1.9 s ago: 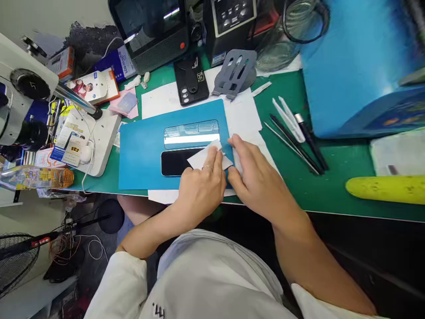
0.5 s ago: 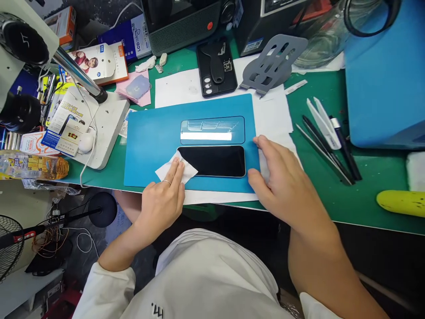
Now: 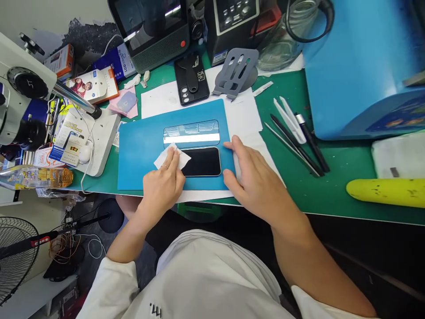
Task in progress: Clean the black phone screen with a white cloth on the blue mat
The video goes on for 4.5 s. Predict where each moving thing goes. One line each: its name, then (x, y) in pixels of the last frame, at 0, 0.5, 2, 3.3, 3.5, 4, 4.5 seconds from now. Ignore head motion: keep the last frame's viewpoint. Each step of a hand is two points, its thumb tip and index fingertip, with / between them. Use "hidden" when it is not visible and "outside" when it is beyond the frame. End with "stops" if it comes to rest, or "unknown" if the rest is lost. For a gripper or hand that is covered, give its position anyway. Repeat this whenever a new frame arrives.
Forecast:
white cloth: (171, 158) (210, 158) (167, 163) (158, 171) (145, 163) (140, 162) hidden
left hand: (174, 170)/(177, 151) (222, 175)/(222, 153) (164, 174)/(168, 159) (154, 162)/(159, 163) (141, 158)/(146, 157) (140, 170)/(151, 162) (159, 148)/(162, 137)
right hand: (226, 170)/(231, 133) (234, 165)/(238, 128) (222, 170)/(220, 138) (224, 171)/(220, 138) (221, 150)/(209, 116) (206, 146)/(198, 116) (203, 146)/(199, 121)

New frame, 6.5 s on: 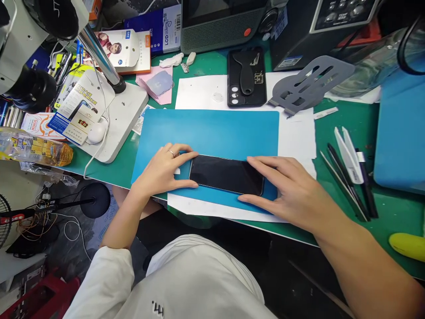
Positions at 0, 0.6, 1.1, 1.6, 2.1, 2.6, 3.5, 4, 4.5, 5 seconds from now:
clear glass screen protector: (226, 175) (225, 176) (226, 175) (226, 175) (225, 177) (233, 158) (226, 176) stops
left hand: (200, 187)/(199, 156) (200, 186)/(199, 156) (200, 186)/(198, 155) (199, 186)/(199, 155) (200, 189)/(196, 161) (205, 147)/(201, 150) (208, 193)/(205, 153) (206, 190)/(206, 155) stops
right hand: (239, 192)/(248, 155) (239, 194)/(247, 157) (240, 192)/(247, 157) (242, 192)/(247, 157) (243, 194)/(245, 160) (279, 158)/(255, 151) (249, 196)/(264, 148) (246, 191)/(252, 160) (246, 191)/(251, 157) (245, 190)/(250, 157)

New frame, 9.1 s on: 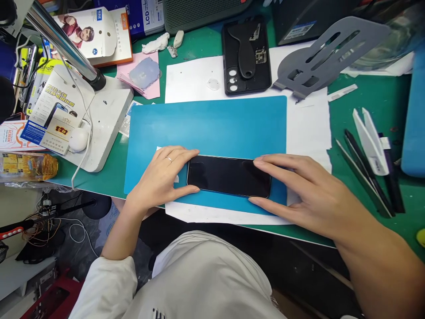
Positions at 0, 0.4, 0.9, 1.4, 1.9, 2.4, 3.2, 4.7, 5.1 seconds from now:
right hand: (250, 191)/(257, 158) (250, 189)/(258, 157) (250, 191)/(258, 159) (250, 190)/(257, 158) (248, 191)/(255, 157) (249, 191)/(255, 155) (251, 201)/(269, 151) (254, 191)/(259, 152) (253, 191)/(262, 153)

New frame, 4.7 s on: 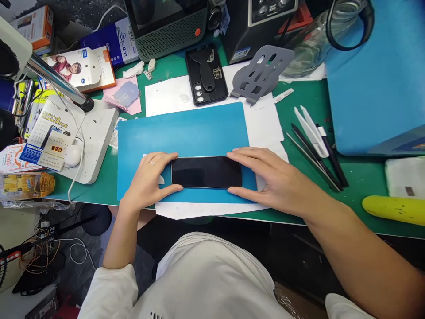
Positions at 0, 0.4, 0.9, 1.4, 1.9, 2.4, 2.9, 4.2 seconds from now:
white cloth: (161, 180) (161, 180) (161, 180) (161, 180) (202, 167) (310, 120) hidden (154, 182)
left hand: (184, 186)/(181, 156) (185, 188)/(183, 157) (186, 188)/(183, 159) (178, 191)/(176, 161) (176, 181)/(185, 171) (222, 156)/(238, 145) unknown
right hand: (230, 185)/(225, 152) (230, 186)/(225, 152) (230, 187)/(224, 152) (229, 198)/(228, 149) (242, 199)/(225, 157) (241, 177)/(231, 163) (259, 157)/(250, 166) (250, 164)/(242, 170)

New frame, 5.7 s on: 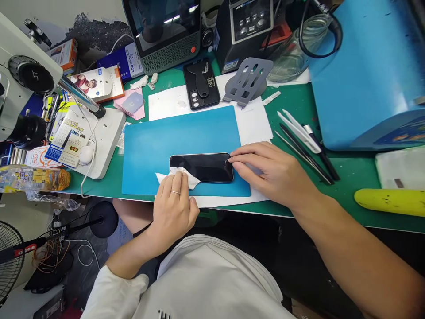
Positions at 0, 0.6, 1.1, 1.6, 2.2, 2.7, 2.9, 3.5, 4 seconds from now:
white cloth: (179, 178) (182, 168) (187, 168) (193, 178) (189, 161) (193, 168) (187, 175) (192, 174) (219, 156)
left hand: (192, 193)/(188, 171) (188, 187)/(188, 166) (191, 190)/(192, 168) (192, 198)/(199, 172) (183, 185)/(195, 163) (196, 200)/(203, 172) (186, 202)/(196, 175) (193, 199)/(202, 175) (222, 187)/(226, 160)
right hand: (235, 164)/(228, 166) (236, 165)/(228, 165) (253, 173)/(246, 165) (250, 173)/(240, 164) (249, 172)/(239, 165) (250, 174)/(238, 166) (249, 175)/(238, 168) (242, 180)/(232, 166) (238, 184)/(230, 168)

